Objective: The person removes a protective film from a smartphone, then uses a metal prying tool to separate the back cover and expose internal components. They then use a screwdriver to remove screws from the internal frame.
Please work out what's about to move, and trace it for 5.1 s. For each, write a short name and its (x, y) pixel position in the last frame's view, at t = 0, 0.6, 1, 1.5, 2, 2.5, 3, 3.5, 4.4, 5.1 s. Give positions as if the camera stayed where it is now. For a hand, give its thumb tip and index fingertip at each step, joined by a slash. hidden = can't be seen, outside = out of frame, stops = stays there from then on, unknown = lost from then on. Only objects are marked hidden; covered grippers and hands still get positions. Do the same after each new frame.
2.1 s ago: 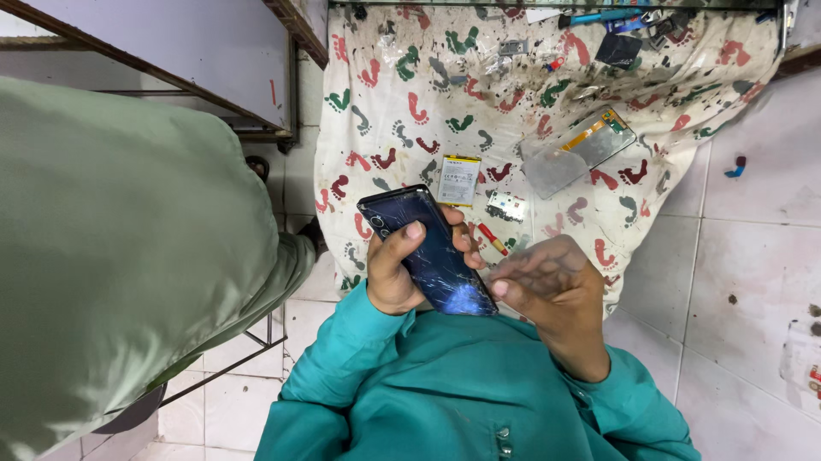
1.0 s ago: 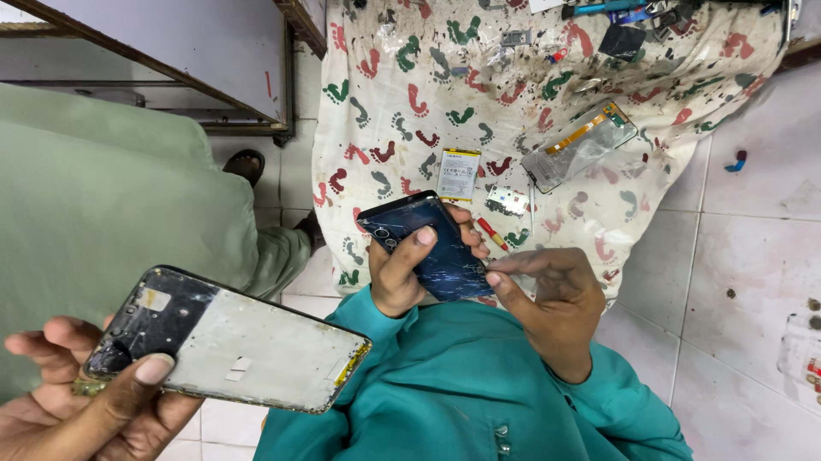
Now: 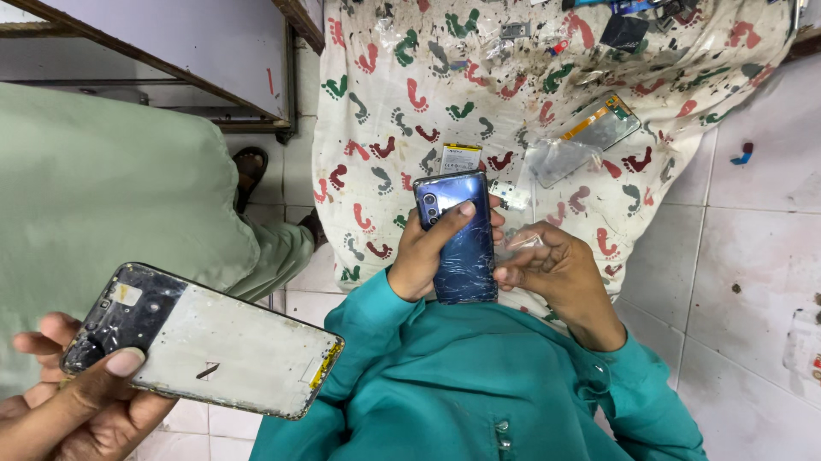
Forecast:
cracked blue smartphone: (458, 238) (473, 257) (479, 270) (470, 268) (466, 256) (464, 259) (468, 254) (483, 289) (488, 306) (487, 306)
clear plastic film: (539, 205) (544, 227) (535, 235) (530, 253) (530, 246) (530, 249) (535, 229) (536, 248) (591, 307) (579, 295)
left hand: (466, 207)/(489, 198) (481, 229)/(474, 191) (489, 247)/(475, 207) (437, 201)/(476, 201) (442, 179)/(486, 190) (455, 175)/(498, 194) (447, 173)/(493, 188) (464, 226)/(508, 242) (486, 261)/(513, 272) (486, 262)/(515, 272)
right hand: (505, 274)/(510, 246) (511, 275)/(512, 280) (517, 262)/(516, 272) (514, 278)/(516, 300) (503, 271)/(497, 283) (504, 286)/(510, 294) (505, 274)/(500, 275) (530, 274)/(528, 277) (532, 294)/(528, 292) (526, 303)/(528, 302)

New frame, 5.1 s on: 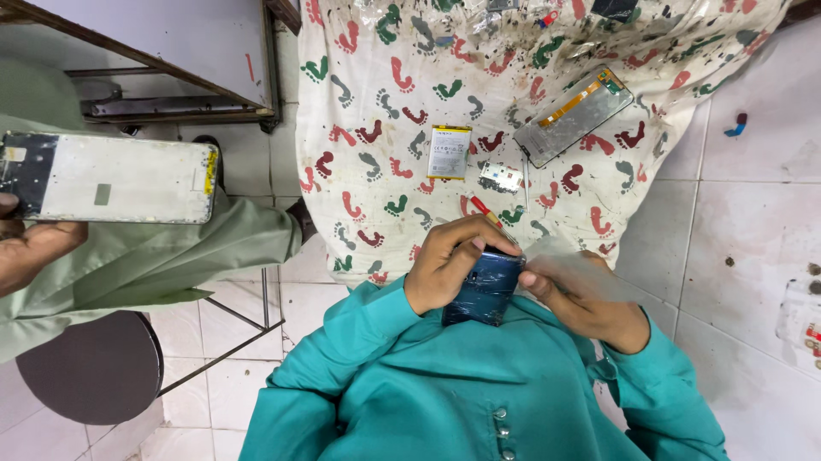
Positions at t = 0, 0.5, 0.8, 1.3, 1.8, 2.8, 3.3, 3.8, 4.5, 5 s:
clear plastic film: (577, 271) (546, 258) (561, 247) (547, 253) (552, 256) (542, 249) (521, 223) (533, 231) (526, 241) (532, 227)
left hand: (481, 241)/(511, 250) (477, 235)/(507, 241) (482, 235)/(511, 244) (520, 252)/(507, 246) (522, 258)/(521, 250) (517, 253)/(514, 244) (495, 211)/(496, 210) (505, 224)/(502, 224) (508, 238)/(502, 230) (509, 216)/(497, 218)
right hand: (523, 281)/(525, 280) (530, 285)/(529, 283) (531, 263)/(533, 281) (524, 286)/(535, 296) (530, 290)/(538, 292) (517, 294)/(522, 295) (533, 236)/(535, 265) (521, 269)/(533, 286) (515, 285)/(517, 289) (527, 263)/(533, 267)

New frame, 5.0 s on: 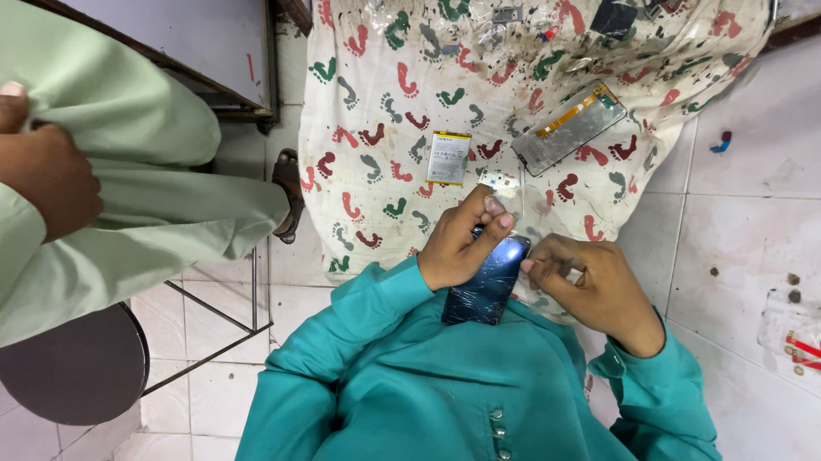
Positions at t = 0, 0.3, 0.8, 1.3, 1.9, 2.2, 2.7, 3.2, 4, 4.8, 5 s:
clear plastic film: (531, 230) (530, 229) (525, 227) (525, 233) (529, 235) (519, 224) (524, 235) (534, 236) (547, 228) (520, 244) (527, 244)
left hand: (509, 219)/(497, 221) (506, 221)/(495, 222) (501, 215)/(492, 217) (500, 220)/(496, 218) (503, 222)/(501, 226) (490, 209)/(493, 215) (494, 218)/(497, 224) (506, 218)/(509, 225) (480, 211)/(531, 222) (475, 217)/(516, 233) (475, 216)/(508, 227)
right hand: (525, 265)/(530, 269) (526, 265)/(523, 266) (529, 257)/(526, 264) (526, 271)/(527, 272) (527, 277)/(532, 282) (532, 246)/(543, 267) (523, 267)/(537, 283) (527, 273)/(540, 289) (530, 245)/(519, 226) (505, 235)/(508, 227) (510, 229)/(518, 223)

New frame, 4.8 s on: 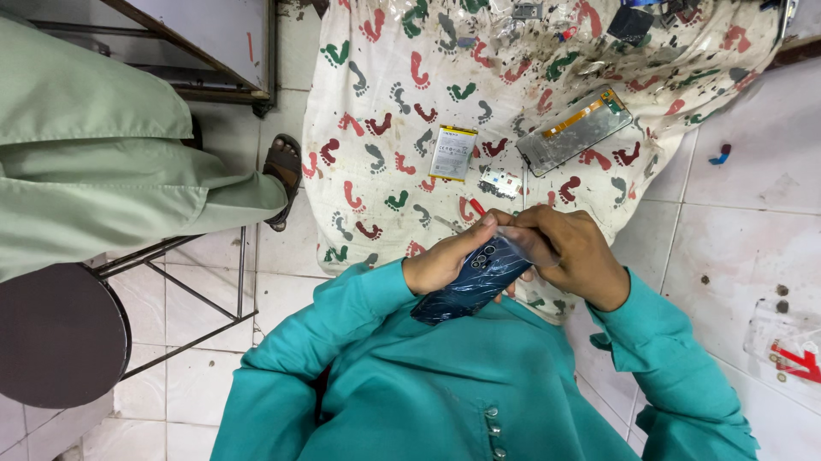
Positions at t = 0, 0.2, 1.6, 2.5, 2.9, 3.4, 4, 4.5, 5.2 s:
cracked blue smartphone: (475, 279) (475, 276) (470, 276) (474, 281) (477, 282) (473, 281) (471, 280) (469, 280) (448, 248)
clear plastic film: (529, 245) (535, 245) (536, 251) (531, 247) (527, 240) (520, 238) (517, 237) (514, 236) (576, 221)
left hand: (485, 215)/(523, 233) (485, 214)/(516, 227) (483, 218)/(507, 230) (488, 223)/(517, 232) (492, 230)/(527, 248) (487, 222)/(514, 237) (478, 218)/(503, 244) (478, 219)/(508, 236) (422, 171)/(467, 183)
right hand: (514, 235)/(517, 227) (519, 229)/(527, 224) (521, 244)/(531, 240) (513, 243)/(526, 238) (511, 233)/(525, 234) (505, 240)/(517, 237) (502, 238)/(516, 233) (499, 237)/(517, 233) (599, 205)/(610, 203)

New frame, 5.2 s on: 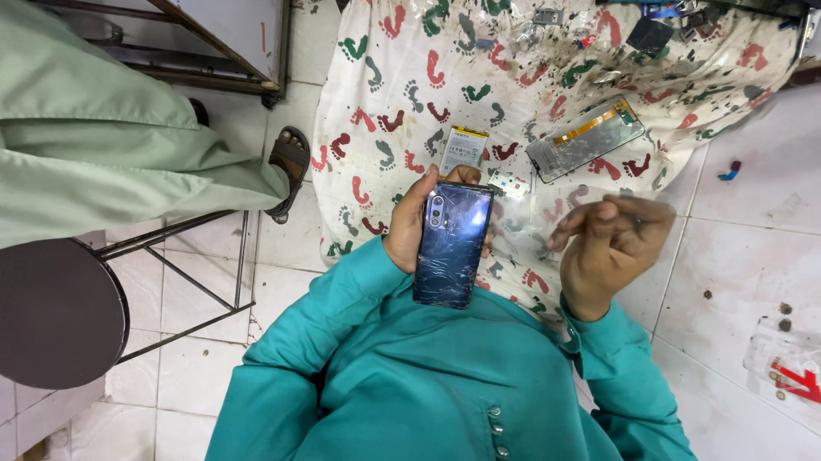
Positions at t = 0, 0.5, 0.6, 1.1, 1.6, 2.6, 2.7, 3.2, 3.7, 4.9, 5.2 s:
cracked blue smartphone: (453, 245) (434, 230) (433, 231) (439, 229) (447, 233) (451, 235) (453, 242) (458, 239) (489, 206) (515, 176) (500, 164)
clear plastic film: (584, 224) (604, 251) (601, 252) (546, 233) (529, 254) (522, 255) (518, 261) (513, 253) (556, 199) (581, 196) (572, 191)
left hand: (432, 166)/(476, 181) (388, 147)/(444, 160) (387, 146)/(446, 162) (388, 146)/(449, 157) (411, 143)/(465, 161) (423, 145)/(473, 164) (431, 147)/(477, 176) (440, 149)/(484, 169) (489, 105)/(528, 139) (525, 67)/(567, 110) (492, 51)/(555, 110)
right hand: (608, 209)/(618, 208) (591, 234)/(607, 229) (584, 231)/(598, 225) (525, 251)/(524, 216) (487, 276)/(489, 286) (484, 284)/(487, 287) (483, 295)/(491, 298) (482, 288)/(484, 291) (512, 251)/(505, 255) (519, 251)/(524, 264) (526, 245)/(525, 257)

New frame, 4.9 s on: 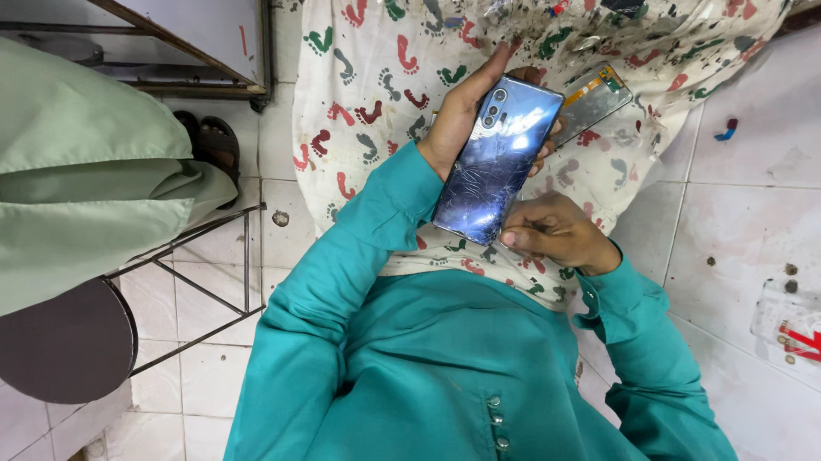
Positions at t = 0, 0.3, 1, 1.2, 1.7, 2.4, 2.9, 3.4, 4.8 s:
cracked blue smartphone: (498, 160) (478, 150) (443, 175) (437, 178) (407, 178) (432, 177) (432, 165) (434, 165) (434, 207)
clear plastic film: (564, 177) (555, 172) (590, 241) (590, 238) (534, 127) stops
left hand: (498, 44)/(545, 86) (459, 31)/(531, 88) (394, 74)/(461, 80) (384, 78)/(457, 76) (340, 95)/(409, 82) (378, 148)/(421, 90) (362, 117)/(426, 88) (368, 94)/(432, 86) (443, 211)/(422, 113)
right hand: (509, 237)/(516, 249) (516, 230)/(517, 243) (518, 250)/(503, 243) (518, 248)/(499, 239) (531, 166)/(566, 132) (459, 242)/(479, 199) (448, 238)/(484, 197) (454, 238)/(485, 201) (500, 215)/(500, 208)

